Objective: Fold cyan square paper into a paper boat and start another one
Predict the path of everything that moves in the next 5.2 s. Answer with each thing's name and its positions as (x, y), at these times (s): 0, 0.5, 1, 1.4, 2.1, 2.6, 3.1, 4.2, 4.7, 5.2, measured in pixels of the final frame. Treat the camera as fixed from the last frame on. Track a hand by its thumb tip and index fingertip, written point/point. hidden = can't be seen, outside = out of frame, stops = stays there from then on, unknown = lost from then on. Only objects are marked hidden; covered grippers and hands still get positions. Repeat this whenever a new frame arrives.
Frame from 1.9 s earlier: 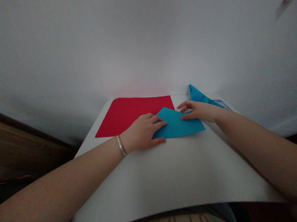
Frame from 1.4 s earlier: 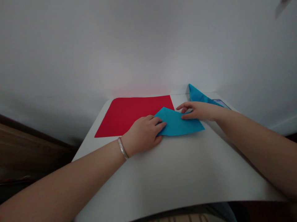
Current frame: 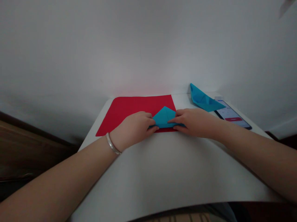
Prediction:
left hand: (158, 128)/(152, 129) (159, 126)/(153, 126) (157, 125)/(152, 125) (159, 125)/(156, 125) (156, 127)/(150, 122) (149, 130)/(141, 130) (151, 128)/(140, 131) (161, 132)/(162, 127) (162, 134)/(165, 124) (165, 137)/(166, 124)
right hand: (175, 127)/(169, 124) (174, 123)/(176, 124) (173, 123)/(169, 116) (171, 125)/(173, 124) (169, 123)/(169, 120) (170, 124)/(169, 120) (169, 124)/(170, 120) (167, 121)/(168, 117) (167, 120)/(168, 115) (170, 122)/(170, 112)

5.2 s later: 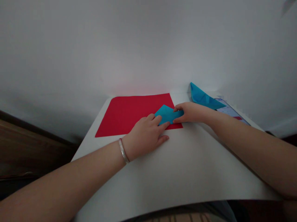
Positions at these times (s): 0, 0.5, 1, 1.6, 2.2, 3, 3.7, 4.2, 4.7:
left hand: (169, 137)/(170, 124) (168, 138)/(170, 124) (167, 137)/(169, 124) (167, 137)/(169, 125) (165, 138)/(168, 125) (168, 137)/(158, 130) (161, 128)/(156, 122) (170, 138)/(164, 121) (166, 134)/(150, 121)
right hand: (173, 122)/(172, 113) (178, 122)/(179, 116) (184, 125)/(190, 122) (186, 124)/(194, 121) (195, 122)/(195, 121) (178, 126)/(172, 123) (176, 127)/(174, 124) (179, 127)/(172, 122) (196, 127)/(195, 133)

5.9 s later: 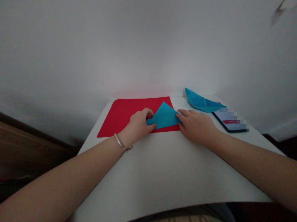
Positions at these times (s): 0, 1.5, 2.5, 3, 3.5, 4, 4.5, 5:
partly folded cyan paper: (165, 117) (168, 120) (171, 117) (172, 116) (175, 113) (173, 113) (172, 115) (171, 116)
left hand: (155, 125)/(153, 117) (153, 121)/(153, 120) (161, 131)/(170, 122) (163, 135)/(160, 135) (160, 137)/(159, 134) (161, 144)/(160, 139) (160, 143)/(158, 141) (159, 141)/(157, 142)
right hand: (179, 123)/(177, 117) (186, 124)/(176, 117) (172, 132)/(168, 130) (169, 137)/(168, 135) (167, 131)/(167, 131) (167, 130)/(167, 130) (171, 132)/(165, 134) (171, 135)/(165, 136)

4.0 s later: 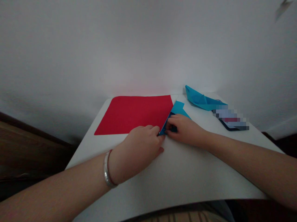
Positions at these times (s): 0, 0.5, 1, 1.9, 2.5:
partly folded cyan paper: (174, 113) (173, 116) (173, 116) (172, 118) (171, 119)
left hand: (161, 147)/(161, 142) (160, 146)/(158, 143) (159, 144)/(157, 144) stops
right hand: (168, 131)/(168, 132) (172, 133)/(165, 136) (172, 137)/(165, 138) (177, 134)/(171, 137) (180, 123)/(175, 127)

